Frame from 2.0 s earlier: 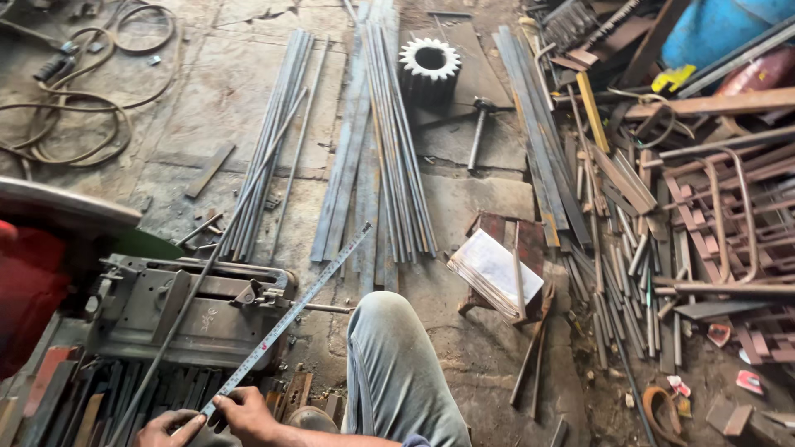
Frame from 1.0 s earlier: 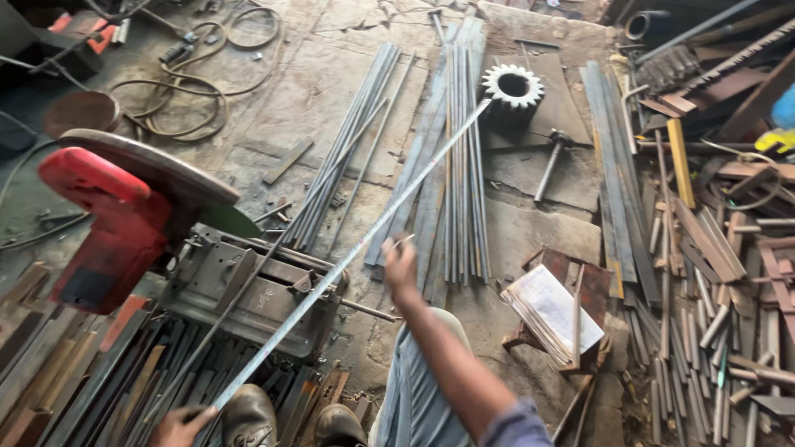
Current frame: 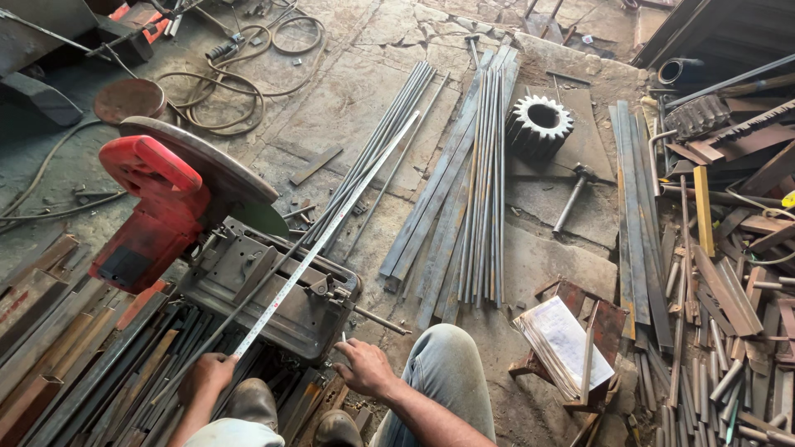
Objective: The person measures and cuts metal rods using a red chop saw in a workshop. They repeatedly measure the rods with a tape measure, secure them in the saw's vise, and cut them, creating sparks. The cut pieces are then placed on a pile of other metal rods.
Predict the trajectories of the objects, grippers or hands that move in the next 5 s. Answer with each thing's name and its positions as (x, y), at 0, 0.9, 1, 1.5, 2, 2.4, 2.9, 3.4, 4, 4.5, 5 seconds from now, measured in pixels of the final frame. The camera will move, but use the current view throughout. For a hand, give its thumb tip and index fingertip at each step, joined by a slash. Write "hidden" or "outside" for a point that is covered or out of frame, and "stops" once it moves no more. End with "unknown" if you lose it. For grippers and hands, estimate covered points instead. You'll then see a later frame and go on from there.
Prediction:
tape measure: (224, 365) (150, 366) (151, 368) (168, 390) (162, 389) (167, 390) (167, 389) (164, 388) (166, 390) (232, 377) (246, 351)
small chalk stick: (344, 338) (359, 359) (362, 361) (281, 341) (282, 305) (275, 302) hidden hidden hidden hidden hidden
left hand: (238, 355)/(229, 360) (170, 356)/(141, 358) (174, 357)/(149, 364) (176, 380)/(164, 388) (170, 378)/(159, 376) (174, 382)/(167, 383) (174, 381)/(164, 382) (169, 384)/(166, 386) (177, 377)/(163, 384) (237, 352)/(223, 359) (250, 331)/(237, 337)
right hand: (335, 367)/(337, 345) (349, 371)/(327, 349) (346, 372)/(325, 351) (258, 345)/(248, 336) (252, 309)/(246, 302) (247, 303)/(243, 300) (246, 304)/(239, 300) (260, 307)/(257, 310) (296, 294)/(301, 295) (324, 256)/(316, 263) (315, 257)/(310, 260)

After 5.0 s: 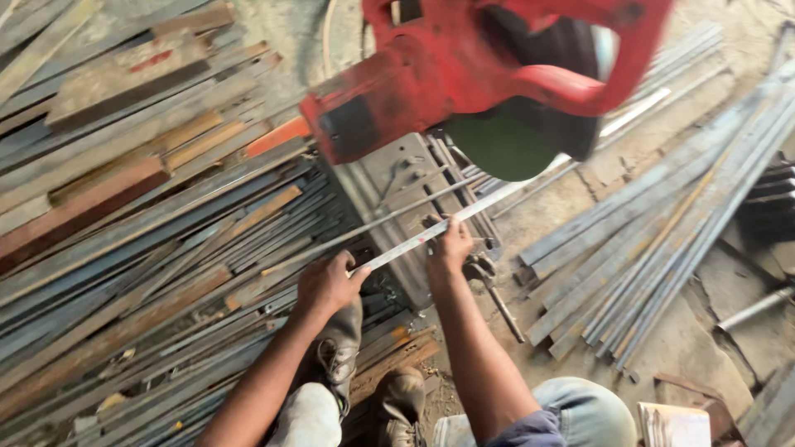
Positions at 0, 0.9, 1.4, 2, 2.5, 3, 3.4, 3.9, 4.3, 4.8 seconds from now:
tape measure: (345, 276) (354, 273) (393, 283) (416, 296) (423, 290) stops
long round metal rod: (466, 183) (466, 183) (466, 183) (466, 183) (470, 188) (459, 185) (447, 183) hidden hidden hidden
red chop saw: (472, 81) (472, 81) (472, 81) (472, 81) (472, 81) (472, 81) (434, 104) (466, 139) (476, 151) (486, 169)
left hand: (370, 270)/(350, 265) (391, 269)/(372, 259) (404, 283)/(378, 255) (297, 264)/(287, 253) (334, 252)/(319, 257) (363, 233)/(345, 218) (369, 225)/(350, 221) (378, 200)/(374, 199) (380, 201)/(364, 187) (397, 196)/(377, 182)
right hand: (454, 216)/(445, 215) (441, 224)/(430, 223) (422, 271)/(400, 272) (425, 288)/(423, 289) (456, 298)/(462, 279) (714, 88)/(742, 5) (510, 108)/(559, 98) (521, 207)/(522, 201) (546, 205)/(542, 195) (555, 217)/(559, 189)

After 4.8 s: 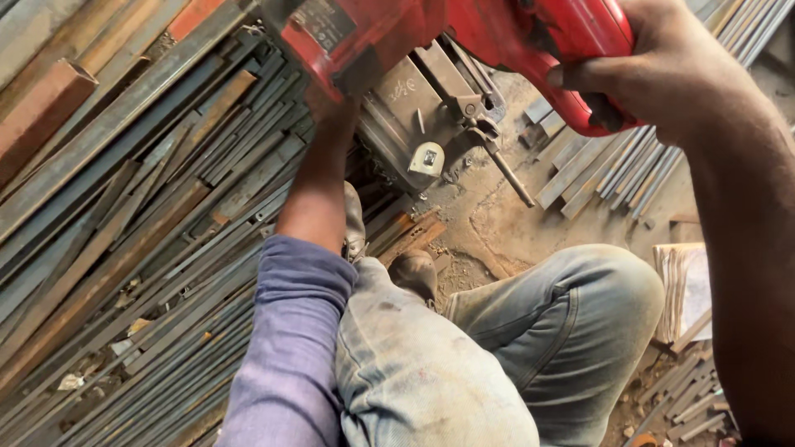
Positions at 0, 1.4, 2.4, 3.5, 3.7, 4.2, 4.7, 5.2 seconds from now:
red chop saw: (460, 25) (452, 39) (435, 21) (417, 32) (414, 30) (410, 21) (411, 39) outside
left hand: (360, 83)/(333, 70) (345, 66)/(322, 49) (326, 70)/(310, 67) (319, 57)/(328, 40) (317, 60)/(326, 41) (318, 63)/(326, 42) (317, 71)/(326, 46) (318, 120)/(306, 122)
right hand: (556, 79)/(559, 37) (552, 108)/(560, 60) (538, 121)/(538, 97) (516, 162)/(515, 140) (511, 158)/(509, 135) (507, 150)/(508, 120) (495, 167)/(495, 132) outside

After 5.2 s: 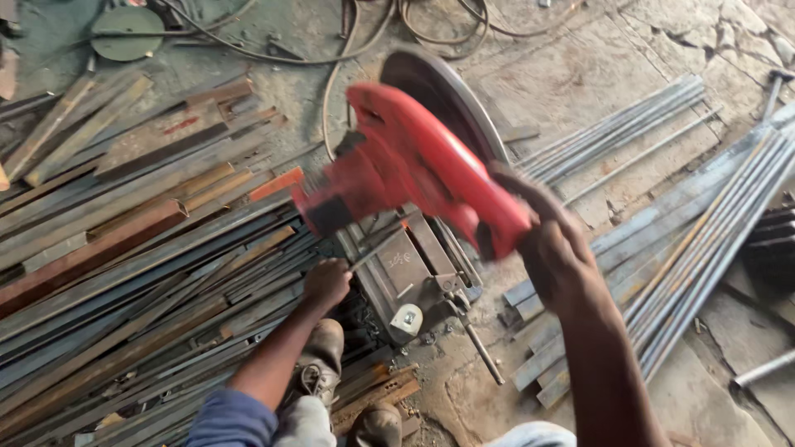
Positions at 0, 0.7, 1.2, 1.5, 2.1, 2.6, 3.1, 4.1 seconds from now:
long round metal rod: (515, 183) (526, 177) (560, 154) (601, 153) hidden hidden hidden hidden
red chop saw: (410, 155) (415, 106) stops
short round metal rod piece: (373, 251) (250, 282) (217, 303) (219, 291) (253, 289) (352, 261) (470, 231) (438, 236)
left hand: (351, 274)/(343, 274) (222, 307)/(229, 323) (189, 325)/(198, 337) (197, 320)/(207, 333) (233, 323)/(241, 337) (324, 303)/(333, 306) (385, 317)/(393, 316) (380, 317)/(389, 314)
right hand: (556, 237)/(496, 177) (472, 204)/(469, 200) (476, 183)/(473, 187) (531, 195)/(532, 203) (406, 283)/(410, 271) (356, 257)/(355, 252) (463, 244)/(468, 233) (443, 229)/(431, 235)

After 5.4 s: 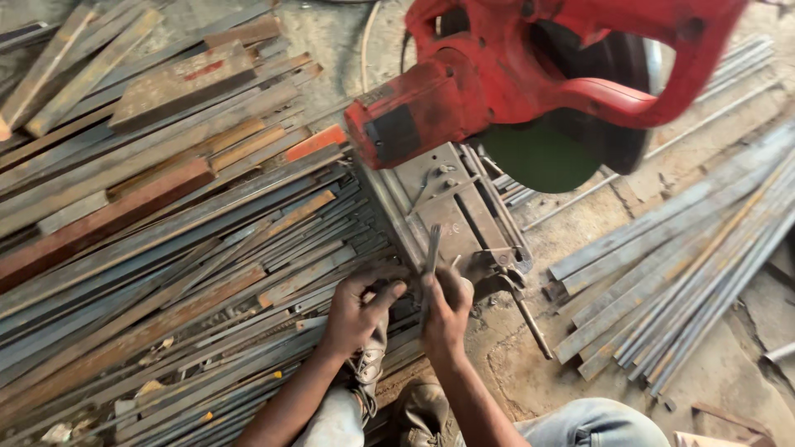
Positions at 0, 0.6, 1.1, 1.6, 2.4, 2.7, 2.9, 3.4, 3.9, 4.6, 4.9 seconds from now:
short round metal rod piece: (429, 273) (470, 232) (500, 244) (344, 295) hidden hidden hidden hidden hidden hidden hidden
left hand: (405, 286)/(406, 276) (388, 303)/(391, 296) (390, 302)/(389, 287) (341, 317)/(339, 305) (273, 298)/(266, 284) (237, 334)/(236, 319) (196, 381)/(187, 378) (212, 377)/(191, 374) (199, 376)/(189, 362) (191, 359)/(172, 350) outside
right hand: (430, 277)/(428, 269) (485, 215)/(473, 215) (524, 238)/(502, 239) (372, 296)/(367, 276) (450, 254)/(456, 251) (453, 244)/(458, 244) (450, 250)/(448, 253) (399, 256)/(397, 266) (358, 298)/(354, 284) (346, 254)/(348, 244) (379, 253)/(381, 245)

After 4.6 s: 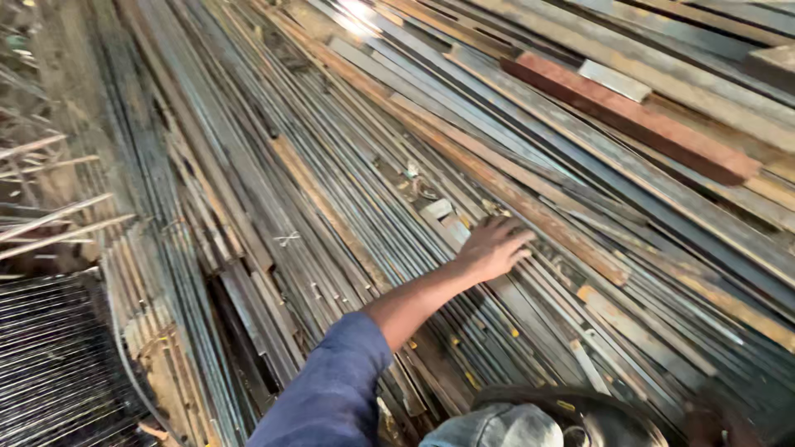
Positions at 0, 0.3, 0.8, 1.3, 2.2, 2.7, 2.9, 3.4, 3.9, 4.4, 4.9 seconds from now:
left hand: (528, 258)/(531, 238) (437, 236)/(444, 229) (446, 273)/(446, 264) (470, 331)/(485, 318) (472, 261)/(477, 253) (441, 266)/(446, 252) (449, 278)/(453, 258) (454, 280)/(456, 263) (454, 281)/(452, 262) (457, 289)/(453, 266) (473, 229)/(467, 218)
right hand: (694, 381)/(709, 380) (723, 435)/(737, 436) outside (662, 391)/(668, 378) (536, 367)/(534, 349) (523, 361)/(523, 346) (514, 340)/(526, 324) (511, 330)/(514, 322) (541, 305)/(546, 306) (522, 315)/(526, 308) (521, 316)/(521, 306)

